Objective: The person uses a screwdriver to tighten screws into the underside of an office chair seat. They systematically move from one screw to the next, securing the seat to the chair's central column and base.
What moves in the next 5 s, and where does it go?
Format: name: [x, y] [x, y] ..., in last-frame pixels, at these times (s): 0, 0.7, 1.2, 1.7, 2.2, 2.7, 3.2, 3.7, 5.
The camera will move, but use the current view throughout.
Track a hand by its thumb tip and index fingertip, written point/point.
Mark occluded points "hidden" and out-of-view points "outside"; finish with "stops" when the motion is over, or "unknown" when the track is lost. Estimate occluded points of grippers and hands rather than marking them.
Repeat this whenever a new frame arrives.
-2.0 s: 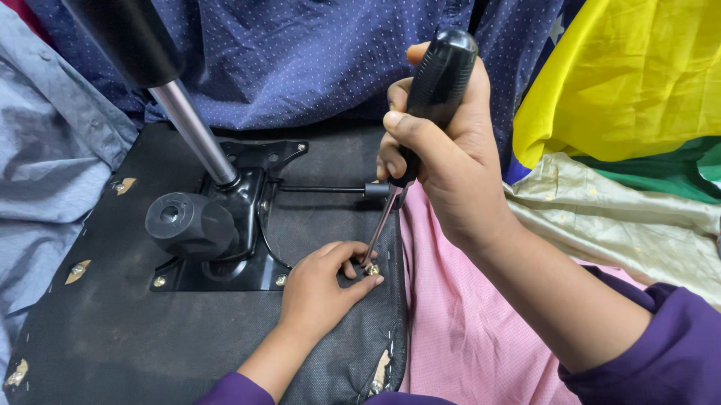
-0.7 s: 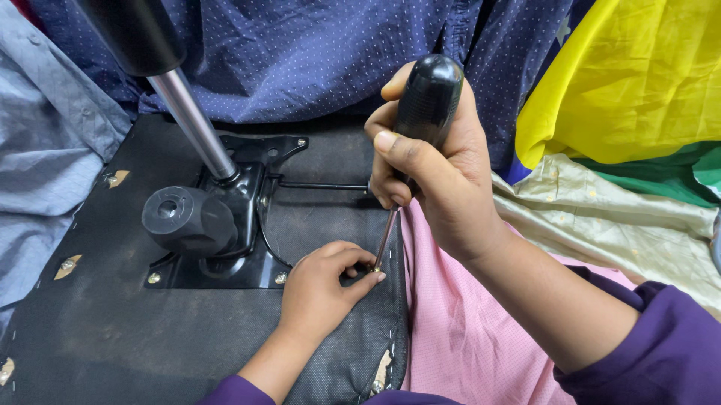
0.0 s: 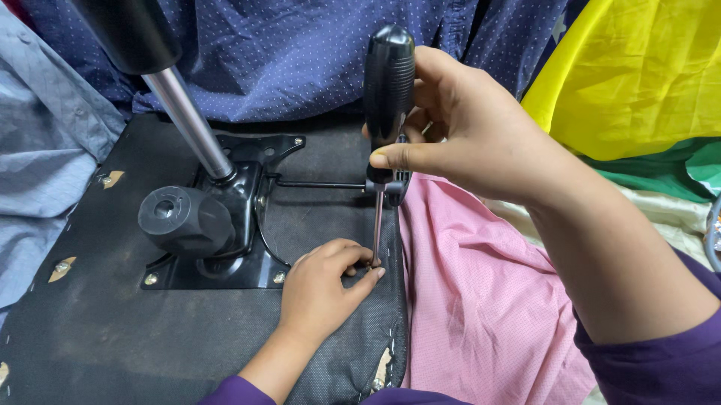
right hand: [377, 166]/[370, 91] [369, 179]/[362, 119] [370, 185]/[354, 135] [364, 193]/[361, 157] [375, 189]/[371, 156] [373, 187]/[369, 146] [376, 193]/[370, 151] [376, 189]/[370, 147] [389, 187]/[368, 161]

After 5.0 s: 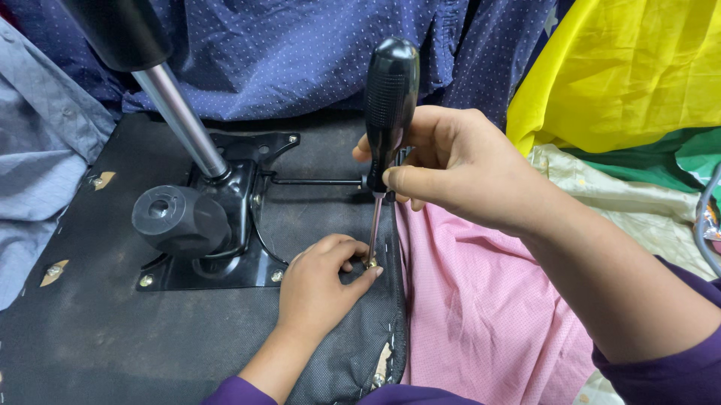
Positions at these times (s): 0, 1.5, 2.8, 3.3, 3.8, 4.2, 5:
black-handled screwdriver: [384, 151] [378, 154] [379, 160] [369, 156] [376, 158] [380, 157] [383, 158]
right hand: [388, 181]/[366, 155] [369, 189]/[364, 142] [364, 202]/[364, 157] [376, 187]/[353, 163] [367, 193]/[357, 168] [363, 198]/[360, 165] [356, 199]/[358, 166]

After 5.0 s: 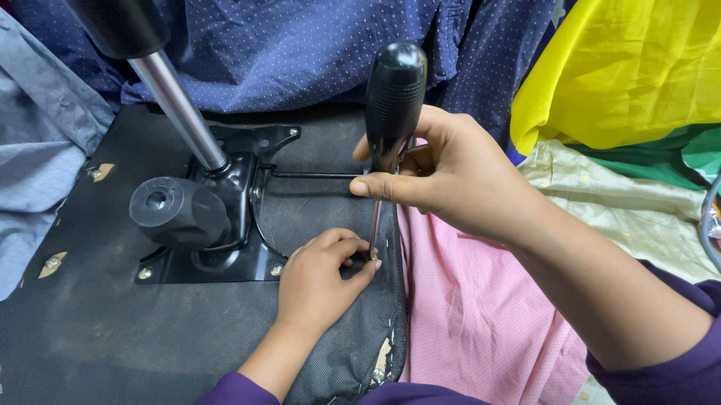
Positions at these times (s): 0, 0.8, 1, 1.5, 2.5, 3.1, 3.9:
black-handled screwdriver: [386, 150] [382, 149] [377, 147] [380, 148] [384, 146] [399, 147] [403, 150]
left hand: [379, 265]/[367, 254] [377, 266]/[367, 247] [376, 267]/[365, 252] [378, 267]/[366, 253] [399, 289]/[355, 216] [395, 275]/[358, 214] [395, 274]/[358, 214]
right hand: [358, 191]/[360, 158] [367, 189]/[368, 160] [378, 175]/[364, 152] [369, 188]/[363, 155] [385, 175]/[366, 147] [387, 186]/[377, 153] [372, 189]/[388, 150]

